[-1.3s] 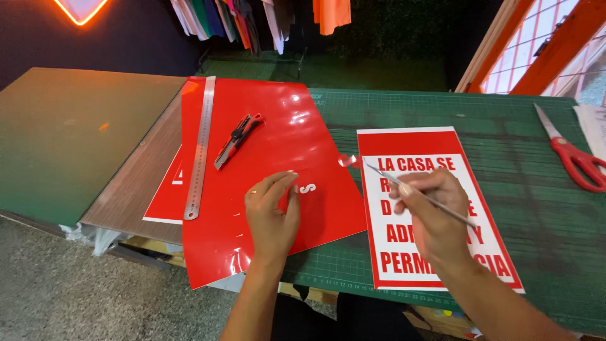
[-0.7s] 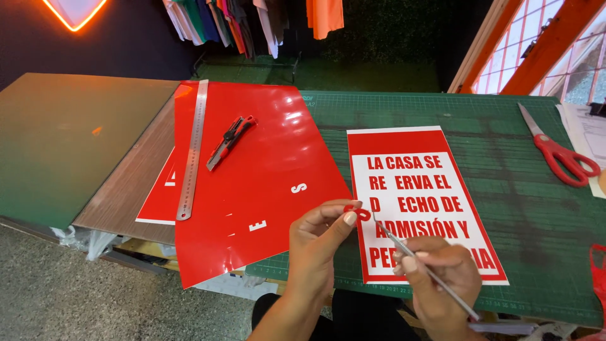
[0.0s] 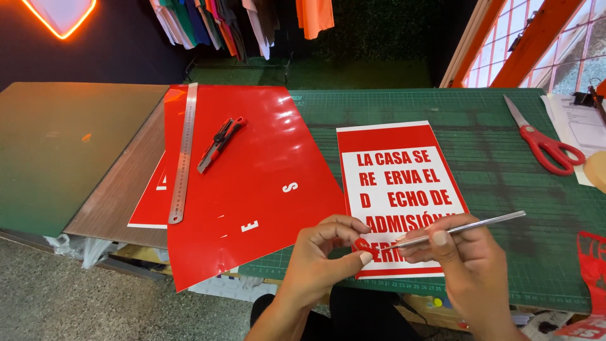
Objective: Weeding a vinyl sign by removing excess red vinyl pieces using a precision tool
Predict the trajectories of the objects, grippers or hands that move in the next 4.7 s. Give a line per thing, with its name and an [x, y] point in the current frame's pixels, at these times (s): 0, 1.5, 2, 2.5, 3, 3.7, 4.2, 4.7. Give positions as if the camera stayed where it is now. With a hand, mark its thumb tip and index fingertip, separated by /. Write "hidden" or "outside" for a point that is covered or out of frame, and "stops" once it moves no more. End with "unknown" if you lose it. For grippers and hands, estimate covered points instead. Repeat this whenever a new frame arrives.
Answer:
metal weeding pick: [453, 230] [438, 176] stops
red vinyl letter S: [363, 247] [397, 166] stops
left hand: [368, 255]/[360, 249] [382, 214]/[367, 174] [383, 215]/[368, 175] [384, 214]/[368, 174] [383, 215]/[369, 175] [383, 216]/[379, 183] [383, 216]/[382, 188] [384, 216]/[382, 188]
right hand: [435, 229]/[431, 234] [419, 171]/[427, 175] stops

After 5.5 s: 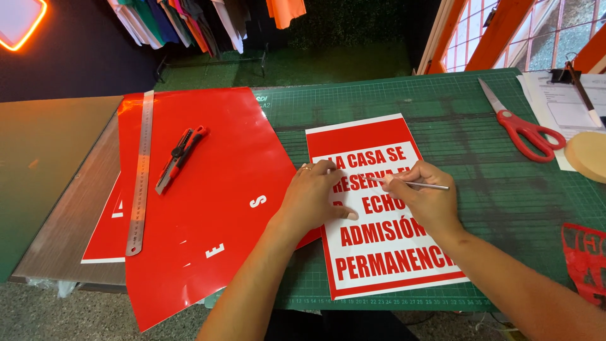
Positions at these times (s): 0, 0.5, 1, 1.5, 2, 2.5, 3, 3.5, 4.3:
metal weeding pick: [404, 183] [405, 180] [407, 180] [405, 179] [421, 172] [433, 163] [415, 193] [408, 196] [418, 192]
red and white lettered sign: [379, 202] [379, 202] [379, 202] [379, 202] [380, 201] [383, 214] stops
left hand: [351, 217]/[342, 176] [341, 209]/[346, 178] [359, 242]/[339, 204] [354, 241]/[346, 213] [382, 272]/[376, 239] [375, 285]/[372, 265] [367, 228]/[359, 193] [361, 219]/[352, 181] [350, 217]/[351, 179]
right hand: [389, 183]/[399, 185] [389, 180]/[398, 184] [388, 176]/[399, 181] [388, 176]/[398, 181] [403, 162]/[414, 170] [400, 160]/[406, 159] [386, 188]/[397, 186] [381, 191]/[391, 190] [389, 191]/[399, 189]

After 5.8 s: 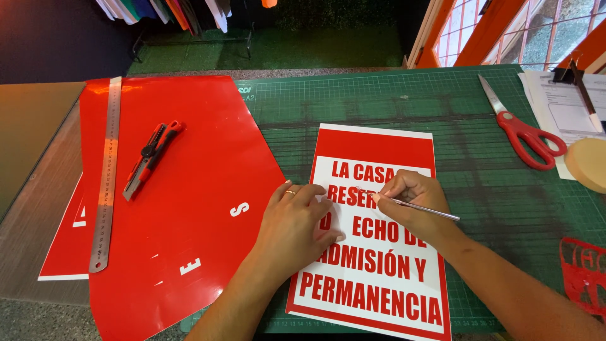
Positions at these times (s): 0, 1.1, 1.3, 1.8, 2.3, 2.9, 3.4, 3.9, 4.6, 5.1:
metal weeding pick: [410, 205] [407, 205] [407, 205] [406, 205] [405, 205] [406, 204] [395, 215] [491, 170] [565, 165] [507, 168]
red and white lettered sign: [373, 222] [373, 222] [373, 222] [373, 222] [373, 222] [373, 222] [373, 222] [376, 222] [387, 203] [388, 205]
left hand: [331, 236]/[331, 208] [371, 258]/[351, 214] [371, 260]/[350, 217] [373, 257]/[349, 216] [366, 253]/[354, 210] [368, 257]/[354, 213] [348, 316]/[335, 298] [384, 338]/[382, 330] [411, 323]/[414, 308] outside
right hand: [376, 199]/[388, 199] [373, 198]/[387, 201] [373, 199]/[386, 201] [373, 199]/[385, 201] [375, 198]/[387, 198] [376, 197]/[388, 198] [374, 201]/[352, 191] [512, 156]/[475, 115] outside/[536, 139] [484, 134]/[484, 151]

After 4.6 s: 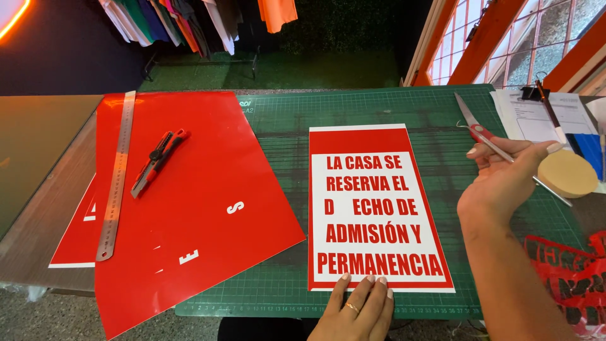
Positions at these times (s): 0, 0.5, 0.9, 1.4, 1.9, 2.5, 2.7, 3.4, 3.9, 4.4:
metal weeding pick: [516, 164] [472, 168] [366, 236] [265, 279] [254, 284] [253, 284] [253, 286] [252, 285] [255, 278] [254, 273]
left hand: [388, 307]/[391, 294] outside outside [210, 338]/[213, 324] [221, 284]/[209, 265] [222, 283]/[212, 264] [224, 283]/[213, 265] [223, 279]/[212, 249] [221, 279]/[210, 248] [221, 280]/[206, 244]
right hand: [551, 144]/[493, 143] [451, 139]/[452, 154] [335, 234]/[340, 223] [241, 271]/[251, 274] [234, 277]/[245, 279] [235, 277]/[245, 283] [233, 275]/[245, 280] [232, 277]/[243, 282] [232, 273]/[245, 274] [231, 270]/[241, 271]

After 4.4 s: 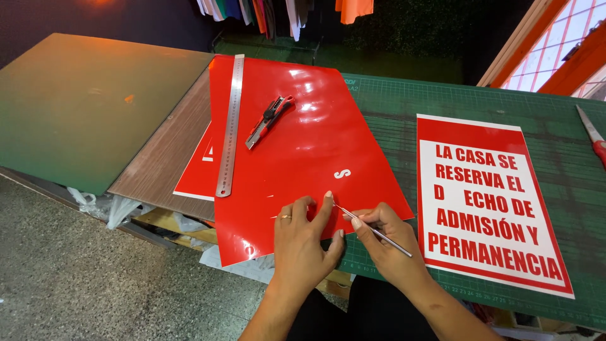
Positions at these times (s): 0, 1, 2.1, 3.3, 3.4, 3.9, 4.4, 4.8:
metal weeding pick: [374, 231] [396, 270] [537, 278] [524, 182] [522, 183] [517, 186] stops
red vinyl letter E: [327, 205] [348, 222] [432, 260] [459, 190] [457, 190] stops
left hand: [340, 231]/[330, 195] [347, 227]/[356, 221] [439, 270]/[434, 269] [451, 238]/[439, 182] stops
right hand: [354, 223]/[359, 227] [383, 258]/[373, 243] [520, 271]/[494, 270] [513, 174]/[530, 175] [512, 176]/[528, 176] [504, 182]/[517, 178] stops

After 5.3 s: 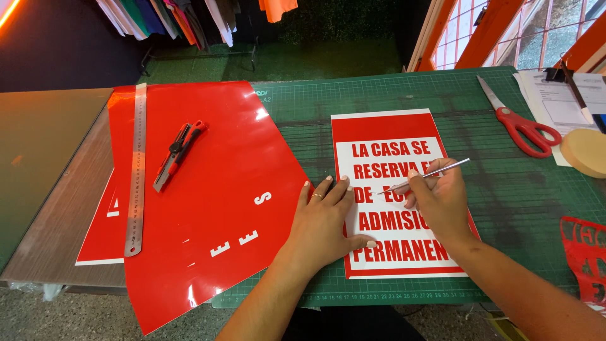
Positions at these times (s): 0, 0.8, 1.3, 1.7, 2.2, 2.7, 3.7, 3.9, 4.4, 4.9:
left hand: [369, 243]/[353, 193] [369, 244]/[353, 193] [370, 245]/[354, 194] [369, 244]/[353, 193] [367, 243]/[353, 194] [369, 245]/[354, 193] [367, 243]/[355, 196] [368, 244]/[357, 197] [371, 243]/[368, 206] [371, 242]/[368, 206]

